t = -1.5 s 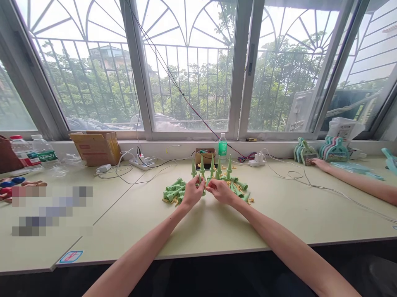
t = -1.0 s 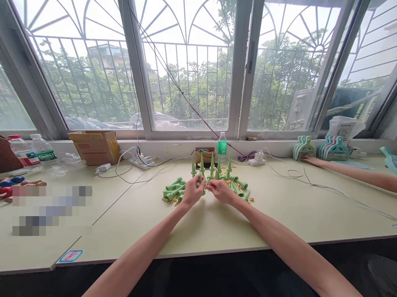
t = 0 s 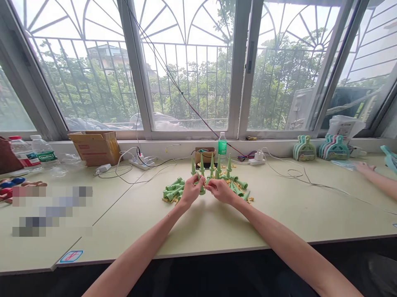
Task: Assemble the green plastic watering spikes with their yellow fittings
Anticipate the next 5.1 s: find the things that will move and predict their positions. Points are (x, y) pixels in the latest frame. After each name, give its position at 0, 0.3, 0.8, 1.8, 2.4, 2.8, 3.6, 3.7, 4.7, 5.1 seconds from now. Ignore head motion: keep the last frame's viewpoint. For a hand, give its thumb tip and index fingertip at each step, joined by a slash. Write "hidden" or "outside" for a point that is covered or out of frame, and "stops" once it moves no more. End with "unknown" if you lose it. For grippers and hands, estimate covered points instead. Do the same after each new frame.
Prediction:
green plastic watering spike: (202, 186) (203, 188) (202, 183) (202, 184) (203, 187) (203, 186) (207, 184) (207, 183) (216, 180) (215, 182)
left hand: (205, 177)/(204, 182) (203, 176)/(204, 180) (208, 183)/(206, 182) (209, 183)/(207, 182) (206, 181)/(204, 180) (206, 181)/(205, 181) (197, 175)/(197, 178) (198, 177)/(198, 178) (210, 186)/(209, 189) (211, 188)/(209, 192)
right hand: (206, 186)/(210, 191) (204, 189)/(209, 192) (202, 192)/(209, 195) (203, 193)/(210, 197) (206, 186)/(211, 191) (208, 185)/(214, 191) (212, 177)/(219, 186) (212, 177)/(219, 187) (220, 170)/(221, 179) (216, 173)/(216, 180)

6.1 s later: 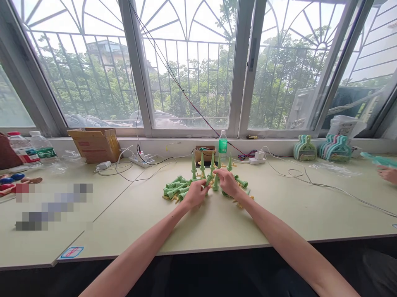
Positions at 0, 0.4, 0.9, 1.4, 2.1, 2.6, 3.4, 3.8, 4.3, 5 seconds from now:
green plastic watering spike: (215, 183) (211, 185) (208, 189) (206, 189) (204, 189) (203, 185) (204, 175) (205, 174) stops
left hand: (211, 185)/(207, 191) (207, 177)/(205, 183) (198, 168)/(200, 172) (203, 171)/(204, 174) (206, 174)/(205, 178) (208, 177)/(204, 182) (210, 179)/(207, 185) (211, 180)/(209, 185) (210, 185)/(208, 181) (209, 183)/(208, 183)
right hand: (220, 175)/(211, 173) (215, 177)/(208, 175) (207, 183)/(206, 169) (203, 188)/(204, 174) (201, 191)/(202, 174) (216, 182)/(210, 171) (223, 184)/(216, 185) (222, 184)/(212, 184) (222, 186)/(212, 183) (221, 181)/(217, 182)

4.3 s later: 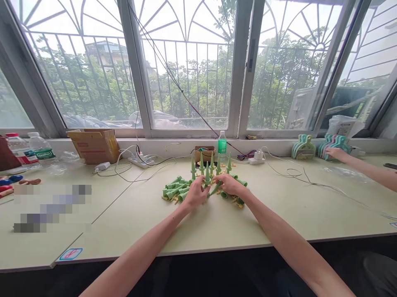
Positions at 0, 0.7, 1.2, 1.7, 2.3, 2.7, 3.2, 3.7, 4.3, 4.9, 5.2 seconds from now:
green plastic watering spike: (207, 176) (207, 174) (219, 168) (224, 167) (221, 169) stops
green plastic watering spike: hidden hidden hidden hidden hidden hidden (212, 179) (212, 180) (207, 176) (206, 181) (207, 185)
left hand: (210, 186)/(208, 181) (208, 184)/(208, 183) (216, 177)/(216, 177) (222, 176)/(222, 174) (214, 184)/(217, 180) (214, 186)/(215, 187) (212, 189)/(214, 193) (215, 183)/(217, 179) (210, 179)/(205, 182) stops
right hand: (222, 187)/(212, 183) (221, 181)/(216, 182) (229, 163)/(229, 163) (231, 161)/(232, 162) (231, 162)/(231, 163) (225, 166)/(226, 166) (215, 174)/(216, 172) (215, 175)/(215, 175) (214, 185)/(210, 184) (215, 187)/(210, 186) (213, 183)/(210, 185)

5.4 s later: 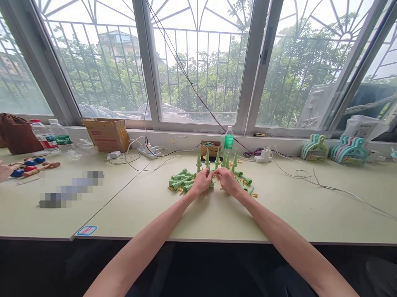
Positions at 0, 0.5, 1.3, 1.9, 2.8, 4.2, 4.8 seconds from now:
green plastic watering spike: (211, 180) (211, 179) (211, 178) (210, 180) (211, 176) (209, 173) (210, 171)

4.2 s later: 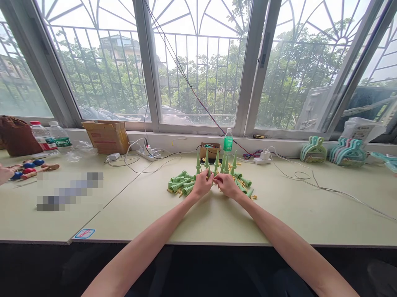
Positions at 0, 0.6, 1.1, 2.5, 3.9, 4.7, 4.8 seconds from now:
green plastic watering spike: (209, 175) (209, 173) (209, 173) (214, 168) (217, 166) stops
small yellow fitting: hidden (215, 179) (214, 179) (218, 174) (220, 172) (223, 172) (223, 172)
left hand: (214, 174)/(213, 178) (214, 173)/(212, 177) (214, 173)/(213, 176) (209, 166)/(212, 172) (213, 166)/(213, 172) (218, 169)/(217, 173) (218, 170)/(218, 173)
right hand: (215, 179)/(214, 185) (215, 178)/(216, 184) (215, 177)/(217, 184) (218, 170)/(222, 177) (220, 167)/(227, 174) (224, 166)/(227, 170) (224, 166)/(227, 169)

